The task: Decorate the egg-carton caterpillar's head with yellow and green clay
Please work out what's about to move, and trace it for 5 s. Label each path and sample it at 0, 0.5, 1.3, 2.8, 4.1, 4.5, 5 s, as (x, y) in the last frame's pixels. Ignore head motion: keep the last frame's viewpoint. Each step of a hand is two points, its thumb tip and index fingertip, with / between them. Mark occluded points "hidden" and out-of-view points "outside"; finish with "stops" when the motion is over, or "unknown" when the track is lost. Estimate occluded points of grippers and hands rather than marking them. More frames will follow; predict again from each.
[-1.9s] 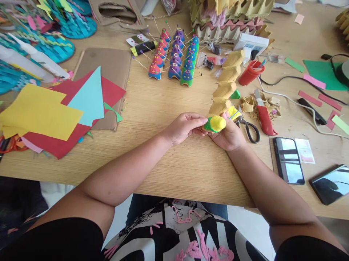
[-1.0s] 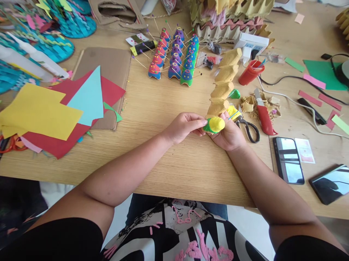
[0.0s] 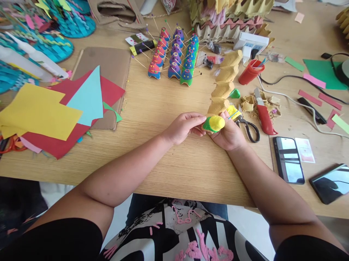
left hand: (211, 116)/(207, 126) (212, 117)/(206, 126) (212, 116)/(210, 127) (214, 120)/(209, 127) (216, 124)/(212, 128) (216, 129)/(213, 129) (216, 123)/(211, 124)
right hand: (220, 111)/(217, 112) (218, 110)/(216, 112) (220, 107)/(217, 113) (217, 105)/(217, 114) (220, 103)/(219, 115) (218, 106)/(217, 114) (219, 103)/(220, 113)

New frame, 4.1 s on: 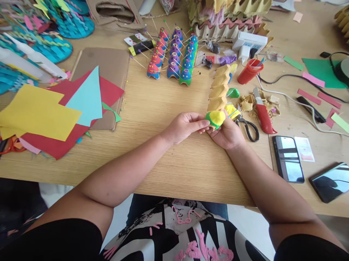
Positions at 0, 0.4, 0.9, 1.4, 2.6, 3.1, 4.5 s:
yellow egg-carton caterpillar with yellow and green clay head: (219, 96) (217, 96) (220, 97) (220, 96) (210, 90) (190, 78) (181, 96)
thin blue clay sculpting tool: (231, 114) (232, 113) (232, 114) (233, 114) (229, 120) (227, 122) (238, 119)
left hand: (215, 123)/(211, 127) (214, 128)/(212, 129) (215, 122)/(210, 123) (216, 124)/(207, 123) (207, 114)/(206, 117) (198, 98)/(194, 105) (201, 109)/(192, 116)
right hand: (219, 103)/(218, 114) (217, 105)/(217, 114) (218, 102)/(219, 112) (217, 103)/(220, 113) (215, 118)/(211, 118) (217, 123)/(209, 120) (222, 116)/(216, 121)

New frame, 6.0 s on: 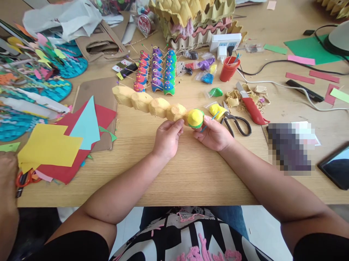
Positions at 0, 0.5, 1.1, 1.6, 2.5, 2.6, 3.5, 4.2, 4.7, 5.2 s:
yellow egg-carton caterpillar with yellow and green clay head: (159, 107) (159, 100) (160, 89) (164, 90) (166, 92) (166, 93) (170, 94) (173, 93) (176, 93) (177, 92)
thin blue clay sculpting tool: (214, 117) (216, 118) (213, 124) (211, 126) (210, 126) (210, 127) (210, 125) stops
left hand: (185, 119)/(177, 128) (182, 120)/(178, 124) (159, 103)/(179, 110) (163, 101)/(181, 110) (163, 102)/(181, 109) (164, 102)/(181, 109) (169, 103)/(183, 110) (171, 106)/(186, 113) (176, 110)/(191, 121) (175, 109)/(190, 118)
right hand: (203, 116)/(200, 122) (204, 120)/(201, 124) (195, 130)/(198, 128) (194, 131)/(195, 130) (193, 131)/(192, 131) (192, 131)/(193, 132) (193, 129)/(195, 131) (193, 130)/(197, 132) (192, 132)/(196, 134) (192, 129)/(199, 134)

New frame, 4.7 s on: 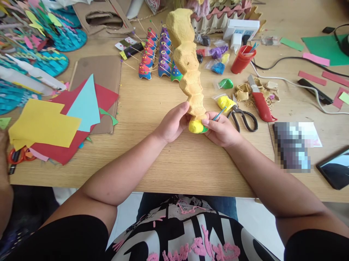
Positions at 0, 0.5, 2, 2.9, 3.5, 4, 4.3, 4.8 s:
yellow egg-carton caterpillar with yellow and green clay head: (190, 76) (190, 76) (184, 80) (186, 82) stops
thin blue clay sculpting tool: (219, 115) (219, 114) (213, 123) stops
left hand: (187, 96)/(200, 110) (185, 95)/(200, 107) (176, 91)/(193, 95) (178, 90)/(194, 95) (176, 91)/(192, 98) (178, 91)/(192, 102) (175, 89)/(191, 98) (179, 91)/(192, 101)
right hand: (202, 121)/(204, 124) (202, 118)/(206, 124) (194, 138)/(202, 129) (192, 139)/(203, 129) (192, 139)/(203, 130) (195, 135)/(203, 131) (198, 134)/(200, 128) (196, 139)/(201, 129)

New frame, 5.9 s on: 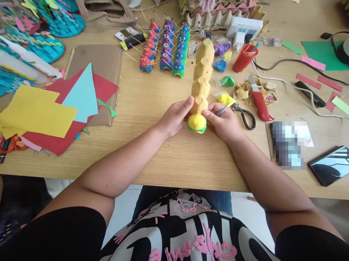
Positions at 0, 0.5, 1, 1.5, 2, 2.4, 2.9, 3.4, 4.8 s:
yellow egg-carton caterpillar with yellow and green clay head: (201, 86) (206, 92) (208, 90) (206, 85) (206, 78) (207, 73) (209, 63) (209, 61) (208, 60)
thin blue clay sculpting tool: (223, 109) (229, 106) (229, 105) (226, 110) (227, 106) (228, 100) (230, 89) (229, 89) (226, 88)
left hand: (192, 88)/(199, 106) (200, 98)/(202, 103) (203, 106)/(203, 96) (198, 98)/(193, 97) (198, 98)/(197, 107) (197, 92)/(198, 99) (204, 79)/(202, 89) (202, 74)/(203, 90) (210, 81)/(201, 92)
right hand: (202, 110)/(205, 114) (212, 98)/(211, 108) (211, 97)/(212, 104) (215, 100)/(210, 115) (211, 102)/(207, 111) (212, 96)/(209, 105) (216, 82)/(214, 93) (218, 82)/(213, 94) (216, 83)/(211, 96)

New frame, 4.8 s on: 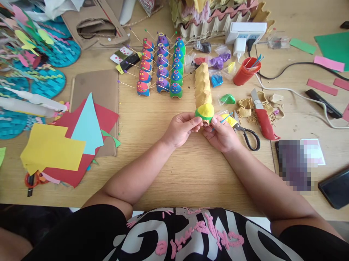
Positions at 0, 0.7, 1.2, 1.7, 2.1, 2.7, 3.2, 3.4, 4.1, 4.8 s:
left hand: (206, 116)/(198, 122) (201, 107)/(197, 118) (203, 110)/(199, 121) (205, 111)/(200, 122) (204, 111)/(199, 122) (205, 111)/(200, 122) (202, 111)/(199, 121) (204, 111)/(198, 122) (200, 110)/(197, 120) (200, 110)/(197, 123)

